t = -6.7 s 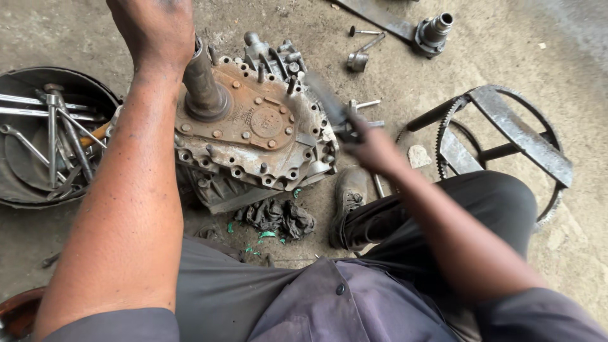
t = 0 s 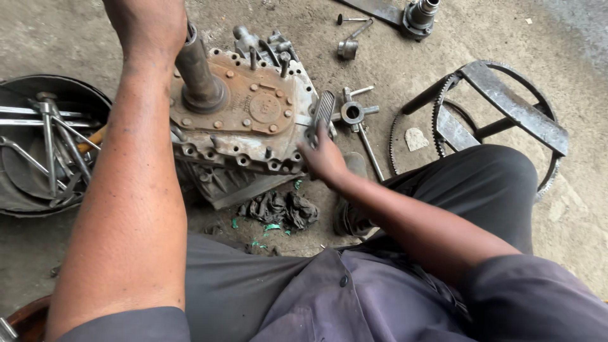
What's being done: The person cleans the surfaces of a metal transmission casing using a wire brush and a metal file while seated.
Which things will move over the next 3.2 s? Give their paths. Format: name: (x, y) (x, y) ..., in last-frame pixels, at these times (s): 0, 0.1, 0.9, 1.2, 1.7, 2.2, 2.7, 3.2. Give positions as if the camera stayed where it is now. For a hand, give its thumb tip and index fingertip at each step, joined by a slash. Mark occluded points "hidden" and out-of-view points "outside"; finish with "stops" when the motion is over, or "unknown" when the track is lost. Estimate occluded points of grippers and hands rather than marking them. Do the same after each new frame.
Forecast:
wire brush with dark handle: (320, 123) (312, 145) (313, 104) (246, 72) (288, 90) (300, 88) (247, 73) (310, 113)
right hand: (299, 149)/(322, 125) (301, 171)/(317, 133) (345, 136)/(331, 106) (269, 98)/(259, 75) (308, 111)/(298, 88) (322, 111)/(308, 83) (272, 88)/(257, 68) (323, 138)/(317, 111)

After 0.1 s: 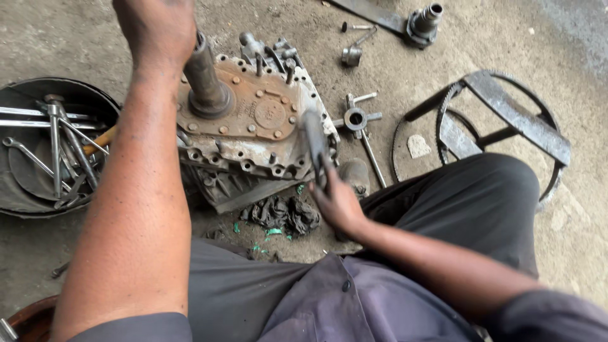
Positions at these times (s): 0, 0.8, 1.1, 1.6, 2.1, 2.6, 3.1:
wire brush with dark handle: (316, 152) (318, 111) (251, 79) (293, 97) (306, 95) (253, 80) (315, 120)
left hand: outside outside/(169, 9) outside/(164, 8) outside/(179, 6) outside/(171, 7) outside/(173, 2) outside/(190, 10)
right hand: (305, 177)/(322, 140) (349, 143)/(335, 114) (274, 104)/(264, 81) (312, 118)/(303, 95) (327, 119)/(313, 91) (277, 95)/(262, 75) (328, 145)/(321, 118)

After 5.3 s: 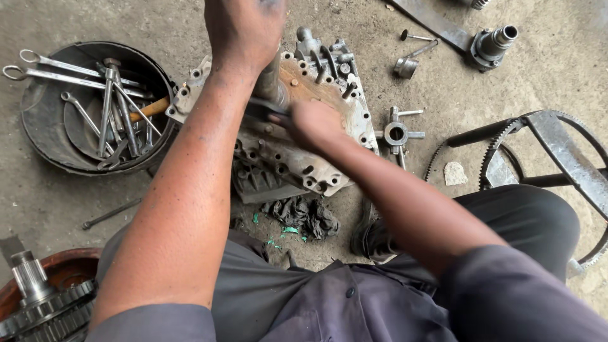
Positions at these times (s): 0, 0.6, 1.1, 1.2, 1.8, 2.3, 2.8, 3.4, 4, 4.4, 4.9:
wire brush with dark handle: (266, 113) (260, 113) (326, 116) (291, 116) (349, 89) (289, 110) (279, 126) (282, 123) (290, 93) (314, 96) (321, 108)
left hand: outside outside outside/(271, 2) outside/(273, 3) outside outside outside outside/(272, 8) outside/(271, 8) outside/(271, 7) outside
right hand: (274, 127)/(296, 134) (262, 126)/(283, 128) (357, 119)/(368, 124) (317, 121)/(329, 127) (368, 123)/(371, 140) (286, 134)/(271, 143) (279, 146)/(267, 158) (281, 140)/(270, 151) (289, 102)/(282, 119) (334, 111)/(331, 112) (340, 127)/(333, 106)

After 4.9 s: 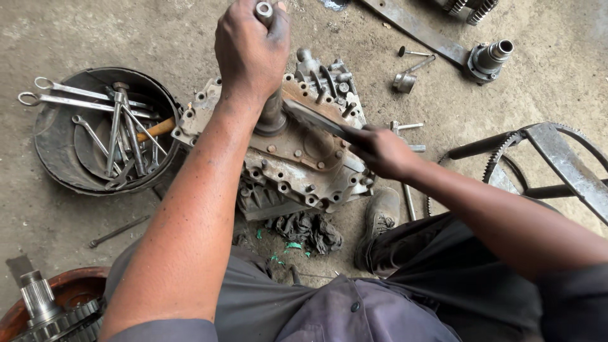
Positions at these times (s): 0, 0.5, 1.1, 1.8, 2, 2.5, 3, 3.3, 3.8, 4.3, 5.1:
wire brush with dark handle: (325, 123) (329, 125) (331, 142) (325, 172) (282, 155) (264, 127) (262, 129) (300, 151) (306, 150) (304, 136) (297, 100)
rusty transmission cover with splined shaft: (281, 139) (284, 137) (285, 139) (280, 143) (282, 135) (285, 134) (281, 137) (283, 138) (275, 117) stops
left hand: (277, 2)/(272, 22) (276, 3)/(272, 24) (280, 6)/(273, 25) (282, 2)/(277, 22) (300, 18)/(273, 19) (293, 27)/(282, 14) (294, 34)/(283, 20) (294, 43)/(284, 17) (231, 57)/(230, 61) (241, 78)/(243, 75) (206, 165)/(210, 166)
right hand: (343, 142)/(336, 121) (348, 141)/(342, 127) (348, 160)/(342, 140) (350, 198)/(341, 170) (330, 189)/(308, 159) (288, 149)/(287, 143) (283, 143)/(271, 131) (328, 173)/(318, 163) (340, 174)/(327, 162) (299, 166)/(297, 166) (353, 124)/(340, 102)

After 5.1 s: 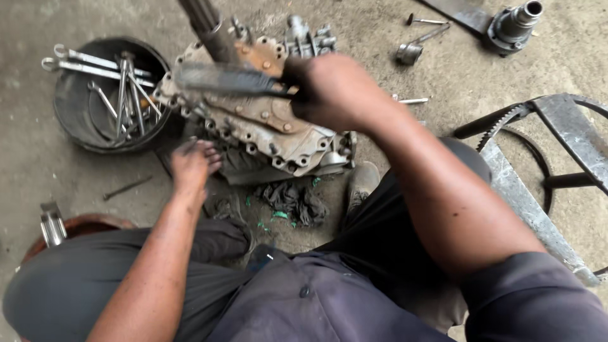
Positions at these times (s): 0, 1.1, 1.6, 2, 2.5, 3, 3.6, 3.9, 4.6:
wire brush with dark handle: (242, 83) (253, 92) (258, 111) (246, 110) (286, 49) (308, 98) (302, 111) stops
rusty transmission cover with splined shaft: (249, 100) (249, 100) (249, 100) (249, 100) (249, 100) (263, 97) (274, 107) (273, 109) (261, 102)
left hand: (203, 143)/(207, 145) (83, 146)/(85, 139) (128, 137)/(135, 134) (138, 144)/(131, 125) (116, 101)/(99, 90) (224, 94)/(211, 90) (234, 120)/(227, 115) (241, 124)/(231, 123) (254, 9)/outside
right hand: (297, 105)/(287, 85) (297, 121)/(292, 96) (294, 134)/(290, 109) (285, 131)/(279, 106) (306, 102)/(312, 86) (306, 138)/(310, 139) (294, 143)/(298, 137) (301, 144)/(310, 133) (303, 154)/(304, 144)

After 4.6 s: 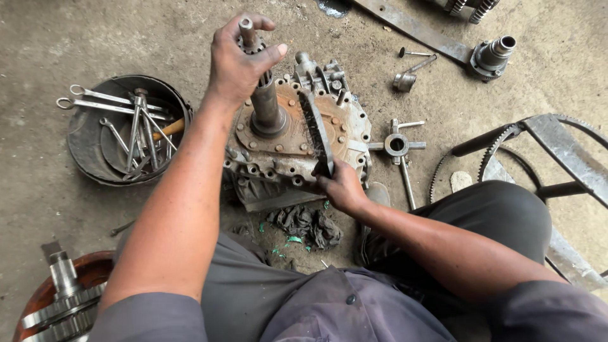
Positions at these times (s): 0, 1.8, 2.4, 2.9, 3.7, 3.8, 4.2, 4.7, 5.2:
wire brush with dark handle: (318, 136) (307, 149) (316, 146) (322, 139) (360, 87) (377, 42) (334, 55) (301, 111) (304, 171)
rusty transmission cover with splined shaft: (283, 134) (278, 137) (278, 140) (276, 138) (283, 124) (288, 131) (279, 128) (279, 122) (275, 128)
left hand: (283, 47)/(270, 34) (284, 39)/(269, 35) (284, 63)/(271, 59) (274, 33)/(262, 45) (259, 46)/(240, 54) (272, 52)/(256, 58) (266, 54)/(254, 58) (287, 59)/(267, 49) (295, 66)/(266, 44)
right hand: (319, 180)/(319, 169) (321, 181)/(325, 173) (315, 183)/(321, 176) (316, 177)/(318, 172) (349, 129)/(349, 119) (361, 93)/(364, 87) (340, 102)/(349, 77) (316, 136)/(314, 122) (315, 207)/(314, 175)

